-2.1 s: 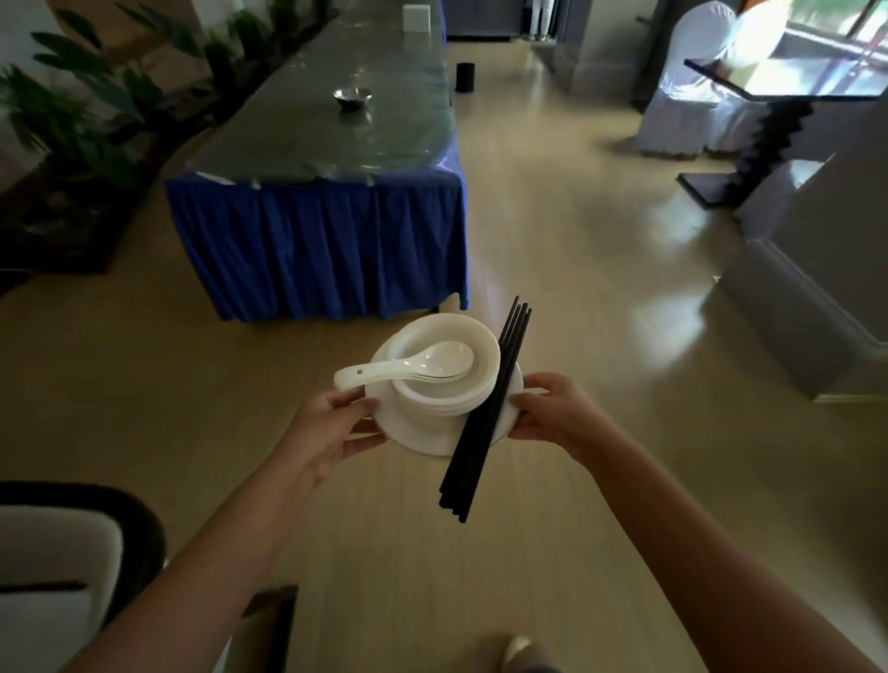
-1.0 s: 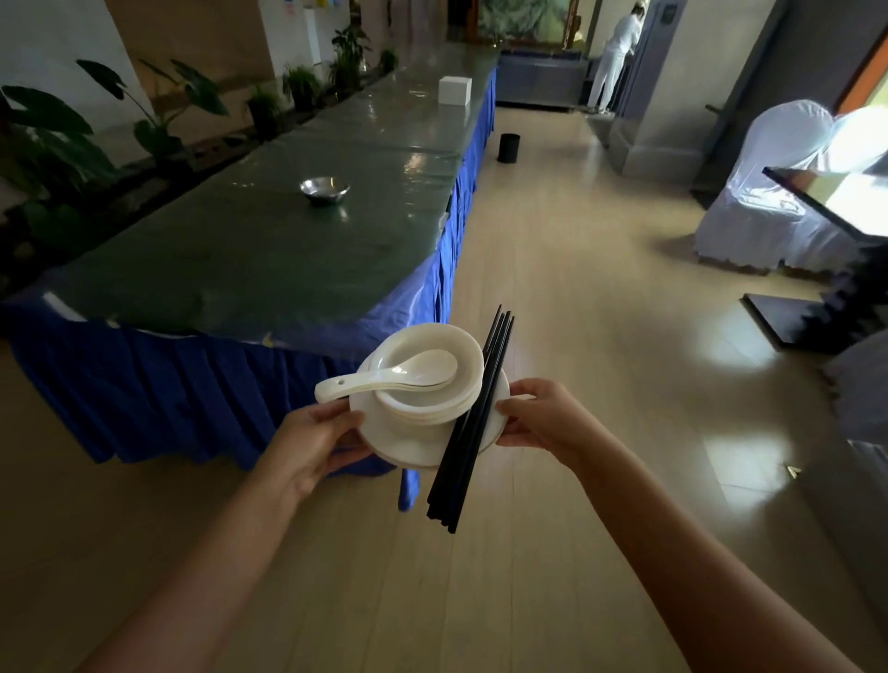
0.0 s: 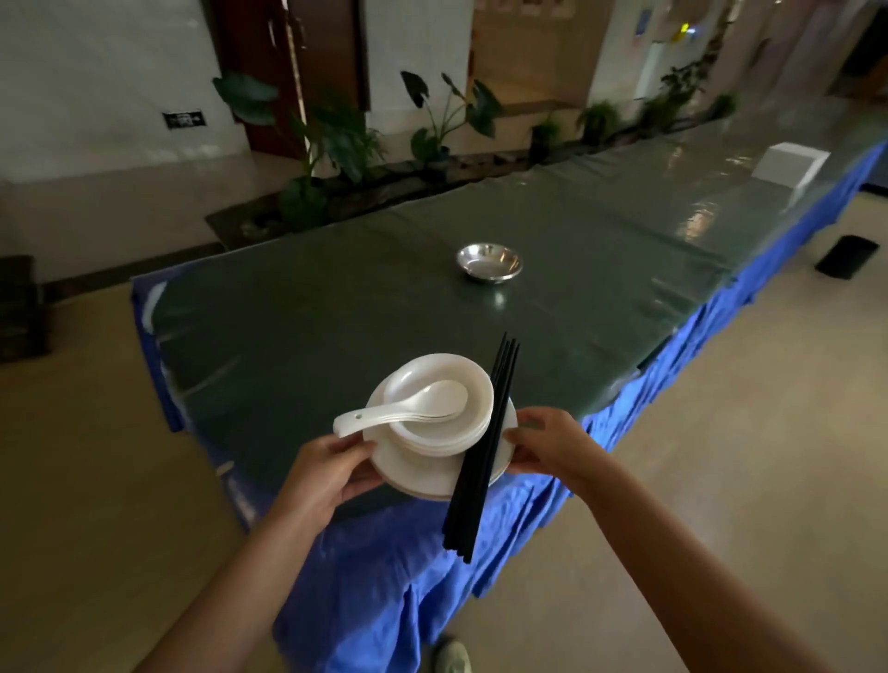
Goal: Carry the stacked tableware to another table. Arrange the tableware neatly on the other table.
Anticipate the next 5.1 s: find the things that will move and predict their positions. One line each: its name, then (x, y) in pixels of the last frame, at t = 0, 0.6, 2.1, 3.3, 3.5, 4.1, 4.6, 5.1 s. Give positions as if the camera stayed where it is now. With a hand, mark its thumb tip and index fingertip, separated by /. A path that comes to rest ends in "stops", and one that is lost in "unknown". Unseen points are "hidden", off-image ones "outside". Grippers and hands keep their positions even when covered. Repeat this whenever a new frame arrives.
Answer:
bundle of black chopsticks: (483, 450) (479, 352) (473, 347) (336, 333) (303, 353) (288, 359) stops
white ceramic soup spoons: (408, 409) (429, 350) (445, 347) stops
stack of small white bowls: (438, 404) (444, 343) (453, 355) stops
stack of white plates: (440, 436) (446, 367) (452, 372) stops
left hand: (373, 447)/(379, 434) (417, 372)/(413, 364) (480, 379)/(487, 380) (337, 367)/(351, 361) (305, 387)/(319, 379) (297, 379)/(290, 391) (324, 400)/(304, 379) (327, 396)/(309, 372)
right hand: (509, 437)/(499, 428) (490, 349)/(480, 344) (453, 315)/(456, 319) (317, 305)/(320, 302) (283, 324)/(285, 321) (266, 330)/(275, 330) (275, 339)/(278, 332) (251, 328)/(239, 312)

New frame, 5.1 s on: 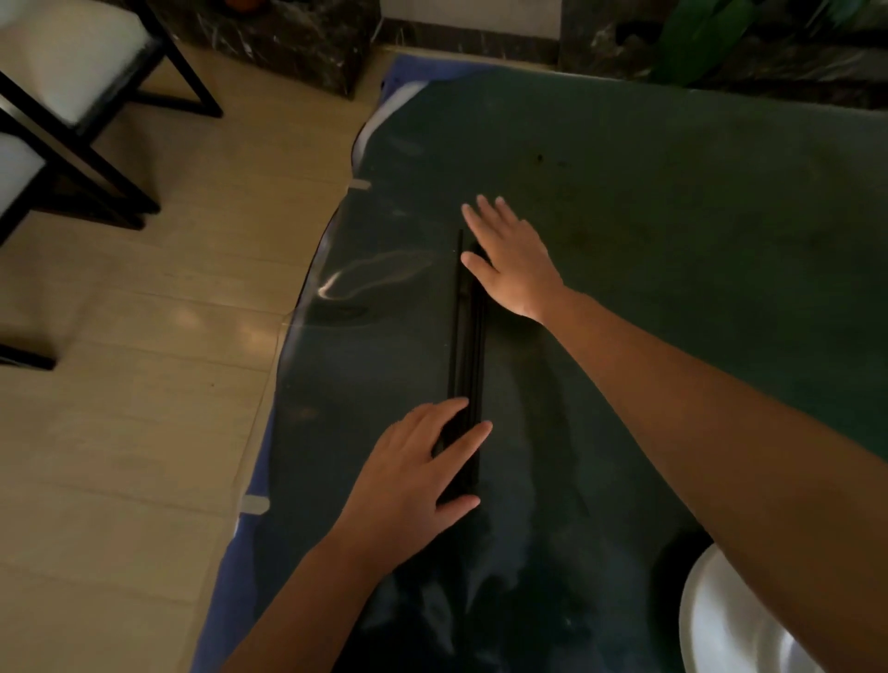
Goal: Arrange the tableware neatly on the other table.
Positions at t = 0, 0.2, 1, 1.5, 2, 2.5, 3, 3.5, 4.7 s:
white ceramic soup spoons: outside outside outside outside outside outside (792, 579) (574, 362) (560, 359)
left hand: (475, 497)/(482, 425) (481, 487)/(488, 433) (464, 468)/(460, 403) (466, 476)/(463, 406) (729, 647)/(694, 607) outside (764, 636)/(820, 669) (548, 427)/(552, 406) outside
right hand: (463, 254)/(468, 209) (468, 251)/(459, 225) (463, 280)/(474, 235) (471, 277)/(476, 231) (778, 512)/(757, 504) outside/(835, 615) (834, 500)/(826, 492) (606, 315)/(586, 299) outside

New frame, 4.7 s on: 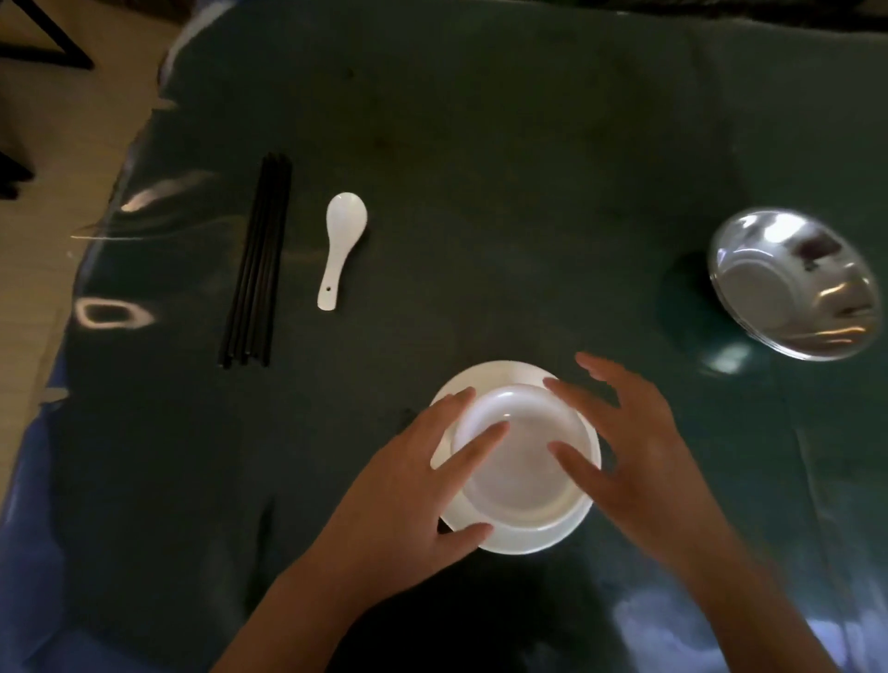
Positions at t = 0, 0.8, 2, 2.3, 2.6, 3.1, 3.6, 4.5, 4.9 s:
stack of small white bowls: (524, 457) (483, 310) (452, 249) stops
stack of white plates: (512, 457) (512, 457) (503, 455) (504, 456) (552, 384) (573, 314) (575, 314) (578, 270) (592, 258)
left hand: (497, 528)/(511, 417) (452, 380)/(445, 339) (430, 456)/(444, 432) (429, 458)/(464, 432) (490, 389)/(525, 370) (530, 316)/(538, 312) (550, 384)/(569, 363) (563, 336)/(574, 307) (397, 240)/(393, 238)
right hand: (550, 451)/(547, 384) (536, 328)/(523, 295) (590, 458)/(581, 445) (585, 467)/(580, 459) (635, 393)/(633, 375) (650, 319)/(641, 307) (626, 383)/(620, 363) (620, 335)/(618, 313) (513, 252)/(518, 248)

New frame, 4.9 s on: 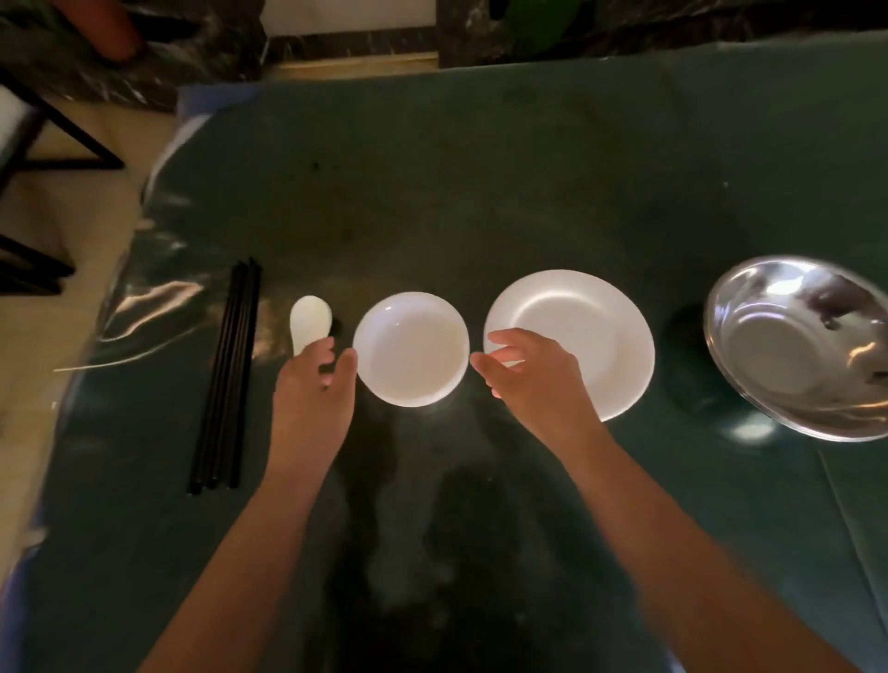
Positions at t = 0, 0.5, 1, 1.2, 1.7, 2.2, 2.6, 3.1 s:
white ceramic soup spoons: (308, 337) (308, 337) (308, 337) (308, 353) (299, 354) stops
stack of small white bowls: (411, 348) (401, 342) (371, 336) stops
left hand: (348, 351)/(349, 342) (352, 351)/(360, 363) (299, 436)/(303, 383) (297, 432)/(307, 390) (253, 464)/(262, 401) (226, 484)/(242, 441) stops
right hand: (473, 349)/(484, 337) (465, 344)/(457, 364) (352, 269)/(355, 239) (312, 302)/(306, 290) (285, 254)/(291, 246) (234, 258)/(237, 253) (228, 272)/(240, 256) (230, 271)/(245, 255)

